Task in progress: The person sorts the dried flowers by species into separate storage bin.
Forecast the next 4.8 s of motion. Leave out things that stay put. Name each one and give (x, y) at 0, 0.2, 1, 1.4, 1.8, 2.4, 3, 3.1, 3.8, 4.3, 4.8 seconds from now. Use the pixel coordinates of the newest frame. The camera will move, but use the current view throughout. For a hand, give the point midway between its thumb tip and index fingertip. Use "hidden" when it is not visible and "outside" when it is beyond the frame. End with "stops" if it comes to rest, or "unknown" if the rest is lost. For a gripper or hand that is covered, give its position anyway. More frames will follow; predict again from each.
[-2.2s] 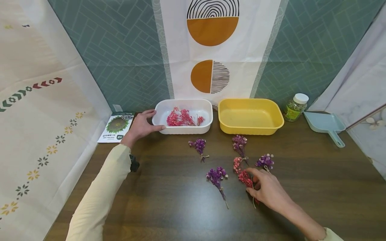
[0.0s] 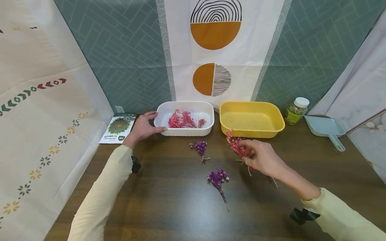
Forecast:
pink dried flower bunch: (238, 147) (235, 142) (217, 123) (206, 115) (199, 112) (192, 111) (190, 115) (189, 117) (191, 119) (191, 119) hidden
right hand: (239, 153) (236, 147) (218, 128) (208, 120) (200, 115) (194, 112) (193, 114) (194, 115) (219, 111) (261, 117) (280, 121)

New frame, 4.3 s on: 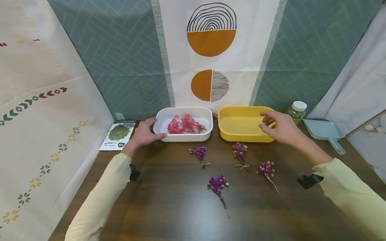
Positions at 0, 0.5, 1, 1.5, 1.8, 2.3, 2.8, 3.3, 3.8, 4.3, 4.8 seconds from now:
small purple dried flower bunch: (200, 155) (200, 155) (200, 155) (200, 155) (200, 155) (201, 153) (203, 155) (204, 154) (207, 151) (213, 146) (219, 139)
left hand: (159, 127) (159, 125) (183, 153) (196, 153) (198, 151) (200, 152) (203, 155) (203, 154) (206, 151) (212, 148) (219, 141)
right hand: (258, 121) (278, 125) (276, 123) (270, 123) stops

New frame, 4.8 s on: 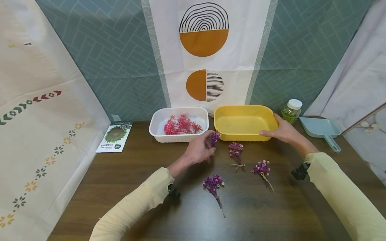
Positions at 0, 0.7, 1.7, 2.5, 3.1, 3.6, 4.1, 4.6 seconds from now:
small purple dried flower bunch: (214, 139) (225, 120) (237, 115) (239, 123) stops
left hand: (214, 141) (225, 121) (235, 116) (235, 114) (234, 150) (239, 151) stops

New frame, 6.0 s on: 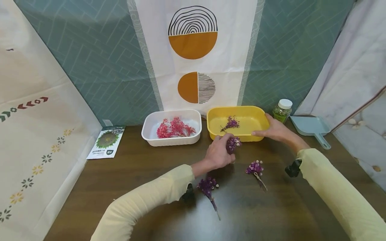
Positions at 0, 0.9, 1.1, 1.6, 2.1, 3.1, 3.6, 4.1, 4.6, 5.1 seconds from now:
magenta dried flower bunch with twine bow: (232, 145) (235, 118) (237, 118) (239, 118) (240, 121) (242, 131) stops
left hand: (233, 146) (233, 118) (234, 118) (236, 118) (237, 121) (227, 129) (213, 160) (208, 186) (210, 186) (210, 190)

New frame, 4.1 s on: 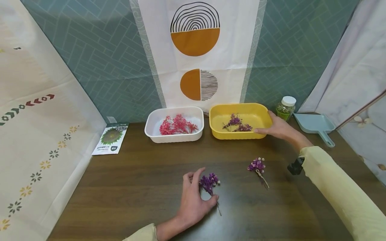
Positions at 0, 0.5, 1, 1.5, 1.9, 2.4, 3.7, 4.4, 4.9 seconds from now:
long-stemmed purple dried flower bunch: (209, 185) (209, 185) (210, 185) (210, 185) (210, 184) (210, 184) (220, 153) (229, 126) (233, 118)
left hand: (209, 182) (211, 183) (211, 187) (210, 187) (209, 185) (209, 186) (217, 153) (227, 128) (230, 119)

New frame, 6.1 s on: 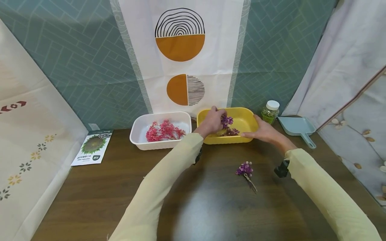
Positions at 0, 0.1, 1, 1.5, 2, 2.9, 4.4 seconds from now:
left hand: (222, 121) (222, 121) (226, 121) (239, 163) (245, 168) (250, 167) (244, 168)

